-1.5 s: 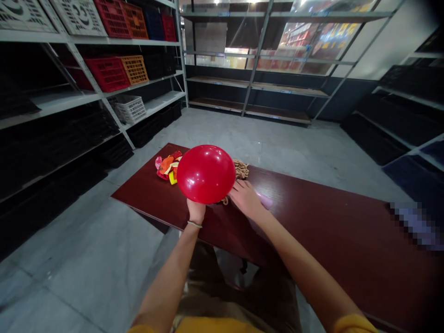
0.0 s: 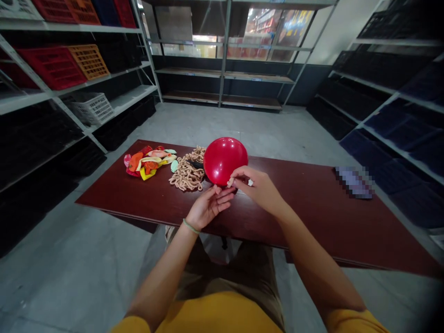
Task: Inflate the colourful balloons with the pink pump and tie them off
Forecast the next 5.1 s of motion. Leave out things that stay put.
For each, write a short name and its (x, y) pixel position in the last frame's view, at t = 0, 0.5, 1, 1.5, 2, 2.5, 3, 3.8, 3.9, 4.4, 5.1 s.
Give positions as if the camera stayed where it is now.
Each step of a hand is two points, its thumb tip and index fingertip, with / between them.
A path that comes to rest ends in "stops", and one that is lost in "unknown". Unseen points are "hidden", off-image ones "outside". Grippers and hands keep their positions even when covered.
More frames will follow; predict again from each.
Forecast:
red balloon: (225, 161) (237, 162) (259, 178) (257, 204) (254, 215) (234, 155) (218, 167) (244, 200) (247, 201) (250, 222) (243, 218)
short beige cord: (239, 182) (251, 199) (245, 204) (234, 194) (235, 189) (241, 186) (232, 184) (230, 182) (228, 185) (222, 193) (216, 193)
left hand: (218, 187)/(218, 194) (235, 190)/(237, 195) (240, 205)/(241, 211) (233, 204)/(230, 205) (228, 190)/(226, 205) (231, 186)/(228, 191) (225, 190)/(227, 179) (224, 188)/(223, 195) (229, 193)/(227, 200) (232, 203)/(226, 216) (221, 193)/(222, 206)
right hand: (237, 181)/(231, 180) (258, 200)/(259, 200) (253, 201)/(247, 198) (240, 193)/(240, 193) (248, 180)/(247, 186) (256, 188)/(251, 193) (248, 181)/(238, 177) (238, 169)/(227, 168) (232, 171)/(219, 171) (218, 182)/(210, 187) (228, 194)/(221, 197)

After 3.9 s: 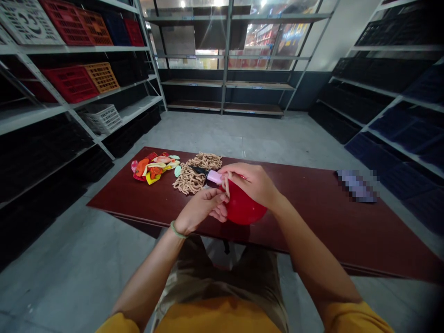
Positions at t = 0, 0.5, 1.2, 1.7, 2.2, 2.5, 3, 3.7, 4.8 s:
red balloon: (245, 203) (247, 222) (241, 218) (227, 187) (226, 182) (227, 191) (223, 189) (227, 180) (230, 180)
short beige cord: (227, 187) (221, 195) (216, 195) (221, 194) (221, 195) (220, 196) (215, 191) stops
left hand: (227, 195)/(226, 202) (231, 204)/(226, 217) (220, 195)/(222, 208) (222, 192)/(223, 202) (221, 193)/(217, 199) (224, 198)/(217, 202) (223, 195)/(214, 198) (217, 191)/(212, 194) (212, 188)/(208, 192)
right hand: (230, 174)/(218, 174) (216, 184)/(210, 189) (227, 196)/(220, 199) (231, 199)/(230, 199) (233, 191)/(229, 192) (225, 192)/(222, 192) (226, 195)/(226, 197) (228, 189)/(227, 189) (232, 199)/(233, 205)

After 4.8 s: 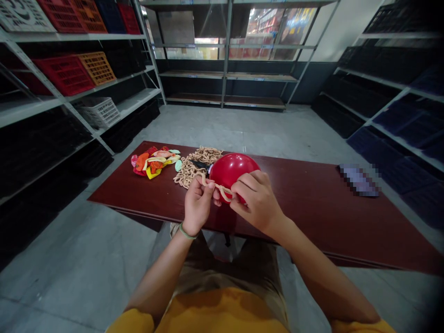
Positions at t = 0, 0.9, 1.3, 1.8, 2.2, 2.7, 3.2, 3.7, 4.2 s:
red balloon: (233, 174) (243, 157) (255, 143) (255, 137) hidden hidden hidden hidden (250, 152)
pink hand pump: (218, 171) (218, 171) (218, 171) (218, 171) (218, 171) (218, 171) (218, 171) (222, 173) (227, 169)
pale mint balloon: (178, 165) (178, 165) (178, 165) (178, 165) (178, 165) (175, 165) (184, 169) (196, 161) (183, 159)
short beige cord: (219, 188) (237, 185) (243, 170) (249, 152) hidden hidden hidden hidden hidden
left hand: (214, 182)/(210, 187) (238, 184)/(232, 189) (234, 176)/(231, 167) (182, 172)/(184, 168) (163, 173)/(164, 171) (162, 171)/(167, 174) (180, 169)/(192, 171) (203, 162)/(204, 160) (184, 155)/(186, 152)
right hand: (235, 193)/(236, 199) (258, 171)/(260, 157) (264, 155)/(272, 147) (252, 141)/(271, 136) (182, 163)/(180, 161) (178, 164)/(175, 165) (189, 185)/(184, 189) (226, 178)/(224, 166) (234, 179)/(235, 166)

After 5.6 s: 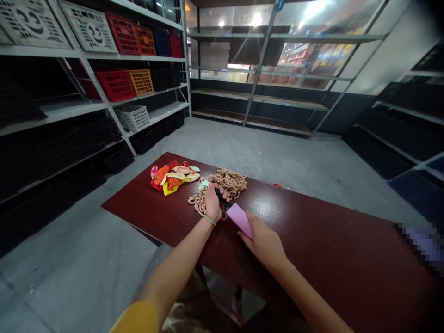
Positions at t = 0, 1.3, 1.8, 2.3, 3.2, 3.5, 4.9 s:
pink hand pump: (238, 218) (258, 252) (236, 229) (235, 224) (242, 247) (260, 271) (247, 251)
pale mint balloon: (204, 185) (199, 179) (200, 181) (201, 179) (202, 190) (188, 183) (198, 181)
left hand: (212, 180)/(217, 187) (213, 182)/(213, 187) (215, 185)/(214, 190) (218, 186)/(217, 192) (220, 195)/(220, 202) (208, 189)/(209, 196) (227, 198)/(228, 197)
right hand: (244, 231)/(246, 214) (265, 266)/(265, 242) (241, 244)/(246, 224) (241, 238)/(245, 221) (249, 266)/(252, 241) (267, 290)/(269, 258) (255, 270)/(256, 245)

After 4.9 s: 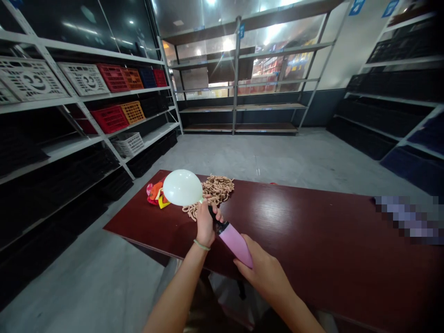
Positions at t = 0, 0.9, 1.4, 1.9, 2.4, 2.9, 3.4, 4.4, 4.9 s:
pink hand pump: (234, 242) (240, 245) (244, 246) (244, 250) (236, 234) (247, 247) (236, 232) (227, 202) (227, 203)
pale mint balloon: (182, 188) (195, 184) (184, 186) (183, 182) (193, 182) (186, 188) (188, 190) (173, 189) (174, 188)
left hand: (209, 198)/(210, 197) (211, 198)/(212, 205) (205, 195)/(207, 201) (203, 194)/(205, 199) (211, 198)/(214, 204) (204, 194)/(206, 200) (209, 197)/(212, 203) (196, 202)/(200, 204) (195, 202)/(199, 208)
right hand: (243, 258)/(241, 236) (249, 263)/(246, 239) (252, 262)/(250, 239) (253, 269)/(251, 244) (243, 250)/(243, 229) (256, 264)/(255, 239) (244, 247)/(244, 225) (238, 211)/(238, 196) (215, 215)/(215, 218)

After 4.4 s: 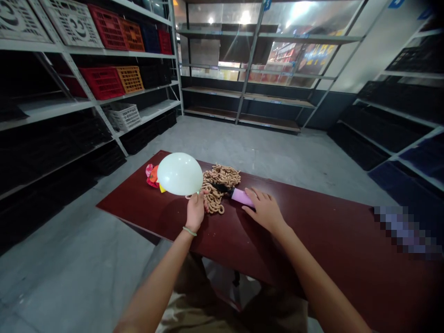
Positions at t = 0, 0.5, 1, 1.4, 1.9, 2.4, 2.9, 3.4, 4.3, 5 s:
pale mint balloon: (180, 174) (181, 173) (211, 175) (237, 187) (246, 191) (277, 203) (286, 195) (283, 216) (274, 229) (264, 175)
short beige cord: hidden hidden (239, 204) (250, 212) (264, 233) (257, 228) (268, 211) (266, 206) (255, 209) (259, 203)
left hand: (203, 191)/(208, 194) (203, 191)/(206, 198) (219, 199)/(218, 209) (242, 215)/(239, 227) (255, 220)/(256, 229) (259, 234)/(257, 237) (259, 211)/(256, 211) (253, 210)/(256, 207) (244, 213)/(245, 214) (261, 212)/(254, 224)
right hand: (245, 205)/(247, 190) (221, 207)/(221, 209) (248, 203)/(248, 204) (260, 217)/(257, 216) (280, 244)/(272, 240) (268, 232)/(265, 232) (286, 202)/(275, 193) (274, 193)/(260, 195) (263, 198)/(256, 199) (273, 210)/(271, 211)

